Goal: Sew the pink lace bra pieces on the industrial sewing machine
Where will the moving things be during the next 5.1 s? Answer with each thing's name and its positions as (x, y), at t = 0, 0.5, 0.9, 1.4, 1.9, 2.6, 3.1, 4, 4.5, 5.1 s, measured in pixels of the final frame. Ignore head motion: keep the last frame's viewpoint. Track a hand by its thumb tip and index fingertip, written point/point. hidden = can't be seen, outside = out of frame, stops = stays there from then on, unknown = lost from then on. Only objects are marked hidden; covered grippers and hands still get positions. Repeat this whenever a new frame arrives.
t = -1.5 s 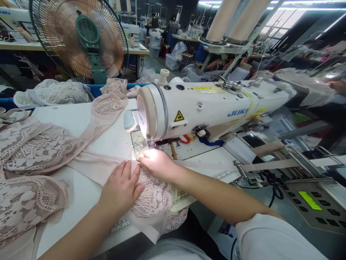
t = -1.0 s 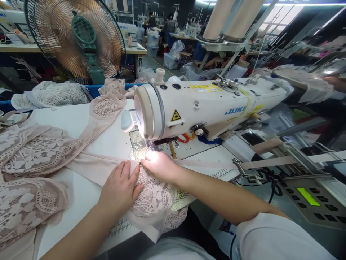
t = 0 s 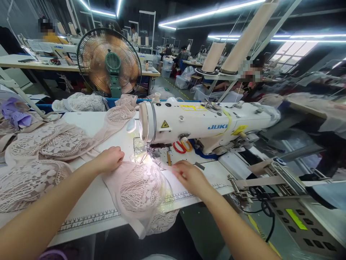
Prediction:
pink elastic strip: (170, 168) (195, 173) stops
left hand: (119, 162)/(119, 165) (93, 142)/(98, 139) (136, 167)/(139, 167) (134, 162)/(135, 166) (136, 162)/(134, 168) (134, 165)/(132, 169) (134, 165)/(134, 169) (135, 166)/(133, 169) (135, 166)/(134, 168) (134, 167)/(131, 170)
right hand: (174, 170)/(170, 169) (137, 164)/(137, 166) (142, 163)/(142, 166) (138, 163)/(140, 166) (138, 163)/(141, 167) (139, 161)/(139, 162) (142, 166)/(140, 168) (142, 167)/(141, 168) (142, 164)/(143, 165) (141, 157)/(139, 162)

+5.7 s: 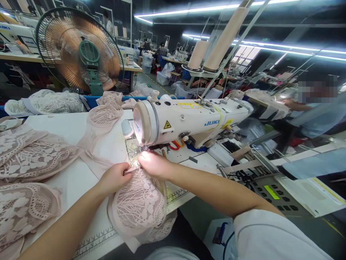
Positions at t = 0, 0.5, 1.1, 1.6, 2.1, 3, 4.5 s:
pink lace bra piece: (137, 201) (135, 200) (138, 200) (141, 199) (142, 203) (136, 207) (146, 199)
pink elastic strip: (195, 168) (195, 168) (195, 168) (195, 168) (195, 168) (195, 168) (172, 165)
left hand: (130, 175)/(124, 176) (135, 169)/(128, 176) (130, 173)/(127, 176) (131, 165)/(127, 169) (135, 165)/(129, 169) unknown
right hand: (143, 165)/(142, 166) (135, 164)/(135, 163) (134, 150)/(140, 167) (149, 153)/(129, 149) (139, 168)/(127, 172) (128, 181)/(133, 173) (177, 165)/(174, 166)

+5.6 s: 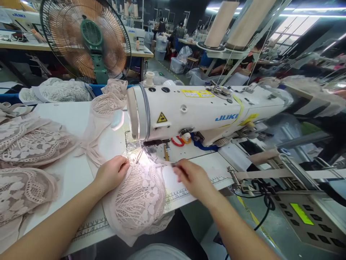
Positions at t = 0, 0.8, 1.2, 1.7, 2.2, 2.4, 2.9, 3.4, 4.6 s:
pink lace bra piece: (134, 196) (130, 202) (131, 202) stops
pink elastic strip: (169, 164) (179, 168) (181, 168) (181, 168) (183, 168) stops
right hand: (176, 167)/(177, 173) (139, 170)/(140, 178) (139, 172)/(139, 179) (139, 172)/(140, 180) (142, 172)/(142, 179) (142, 177)/(141, 181) (143, 175)/(141, 175) (140, 172)/(139, 174) (140, 172)/(139, 174)

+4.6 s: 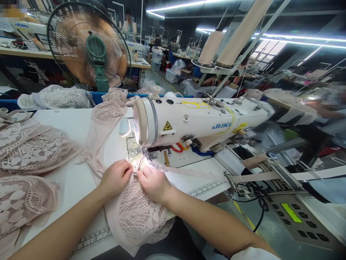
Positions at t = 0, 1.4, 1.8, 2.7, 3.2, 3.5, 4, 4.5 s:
left hand: (131, 168)/(130, 175) (127, 164)/(127, 167) (126, 170)/(125, 173) (97, 146)/(99, 141) (130, 163)/(135, 157) (130, 164)/(131, 173) (121, 159)/(122, 162) (128, 163)/(131, 167)
right hand: (143, 177)/(142, 179) (193, 161)/(191, 160) (133, 165)/(133, 165) (138, 160)/(136, 163) (135, 160)/(136, 164) (136, 162)/(136, 166) (135, 161)/(135, 165) (135, 165)/(130, 158)

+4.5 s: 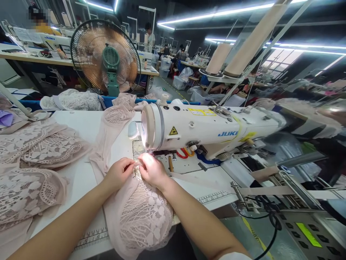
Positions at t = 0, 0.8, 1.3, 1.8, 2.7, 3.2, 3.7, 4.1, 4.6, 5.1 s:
left hand: (134, 164)/(136, 168) (133, 164)/(134, 169) (133, 166)/(134, 168) (133, 170)/(133, 164) (131, 171)/(130, 175) (129, 171)/(128, 175) (129, 171)/(132, 173) (124, 168)/(129, 169) (115, 162)/(118, 164) (125, 173)/(126, 175)
right hand: (140, 167)/(136, 160) (142, 165)/(141, 168) (136, 175)/(139, 179) (132, 167)/(131, 168) (138, 164)/(134, 162) (138, 164)/(138, 170) (140, 165)/(137, 170) (135, 168)/(132, 165) (138, 165)/(135, 163) (137, 166)/(134, 162)

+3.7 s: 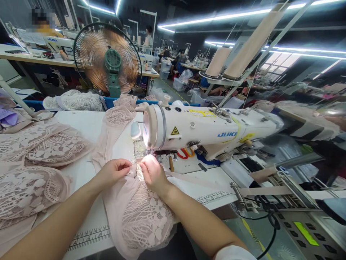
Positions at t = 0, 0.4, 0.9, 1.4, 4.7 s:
pink lace bra piece: (138, 209) (139, 212) (139, 213) (140, 214) (151, 210)
left hand: (131, 170)/(133, 172) (126, 167)/(131, 169) (118, 161)/(120, 163) (128, 172)/(128, 174) unknown
right hand: (142, 164)/(139, 169) (137, 167)/(134, 165) (140, 164)/(137, 162) (138, 165)/(136, 162) (168, 176)/(168, 181)

